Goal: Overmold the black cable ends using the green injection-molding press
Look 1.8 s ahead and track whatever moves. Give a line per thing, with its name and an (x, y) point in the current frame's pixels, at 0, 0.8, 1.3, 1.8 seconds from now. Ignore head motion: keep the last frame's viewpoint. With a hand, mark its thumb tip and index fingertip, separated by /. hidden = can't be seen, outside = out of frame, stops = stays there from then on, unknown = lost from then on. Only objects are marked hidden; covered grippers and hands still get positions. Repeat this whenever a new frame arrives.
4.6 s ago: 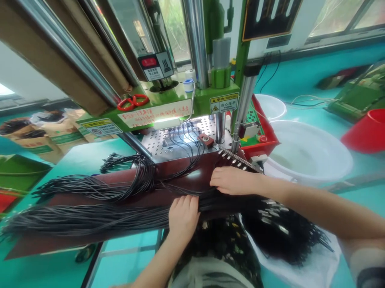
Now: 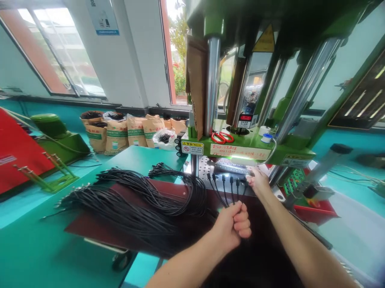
small bunch of black cables: (232, 200) (166, 168) hidden hidden
metal connector holder bar: (233, 170) (232, 190) (242, 197) (242, 197)
left hand: (242, 201)/(244, 209) (172, 164)/(169, 168) (214, 198)/(211, 201) (264, 267)/(260, 250)
right hand: (250, 166)/(250, 168) (250, 200)/(249, 197) unknown

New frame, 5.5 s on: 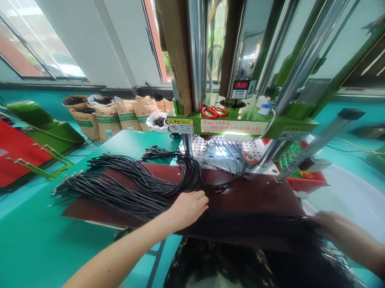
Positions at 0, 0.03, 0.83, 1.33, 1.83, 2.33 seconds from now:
small bunch of black cables: (236, 166) (236, 166) (232, 167) (232, 169) (229, 162) (230, 165)
left hand: (206, 204)/(205, 205) (207, 200)/(206, 201) (213, 149)/(215, 147) (224, 146)/(220, 145) (220, 147)/(221, 147) (226, 148)/(227, 149)

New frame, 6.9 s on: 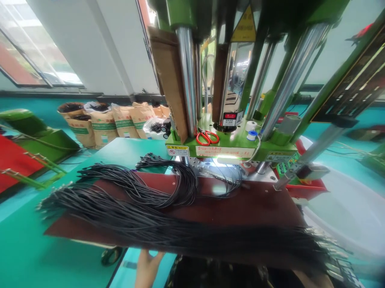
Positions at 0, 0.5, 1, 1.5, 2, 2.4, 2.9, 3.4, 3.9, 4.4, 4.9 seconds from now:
small bunch of black cables: hidden hidden hidden hidden hidden (258, 201) (272, 224) (270, 221) (246, 208) (287, 232) (311, 229)
metal connector holder bar: (224, 179) (224, 179) (224, 179) (237, 184) (264, 196) stops
left hand: (165, 241)/(158, 235) (165, 242)/(157, 234) (207, 281)/(211, 249) (251, 242)/(239, 230) (252, 231)/(246, 227) (246, 213)/(240, 213) (247, 227)/(243, 225) (240, 216)/(242, 217) (231, 209)/(234, 204) (269, 232)/(270, 226) (290, 227)/(284, 237)

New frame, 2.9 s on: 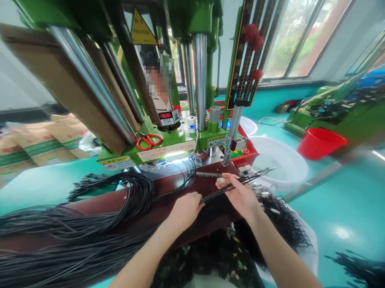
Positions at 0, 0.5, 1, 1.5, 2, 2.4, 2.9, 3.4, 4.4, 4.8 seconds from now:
small bunch of black cables: (217, 193) (214, 191) (196, 189) (224, 193) (239, 184) (235, 186) (223, 195) (231, 178) (231, 178) (235, 188)
left hand: (202, 204)/(200, 204) (194, 198)/(197, 198) (181, 196)/(184, 190) (214, 200)/(216, 195) (226, 189)/(225, 199) (225, 189)/(224, 195) (204, 203)/(205, 204) (228, 187)/(227, 191) (228, 185)/(225, 188) (231, 192)/(231, 193)
right hand: (231, 177)/(225, 174) (232, 178)/(228, 178) (225, 209)/(214, 187) (243, 188)/(240, 171) (261, 176)/(257, 174) (256, 178)/(257, 173) (240, 178)/(235, 171) (245, 180)/(244, 174) (230, 186)/(233, 187) (236, 180)/(231, 177)

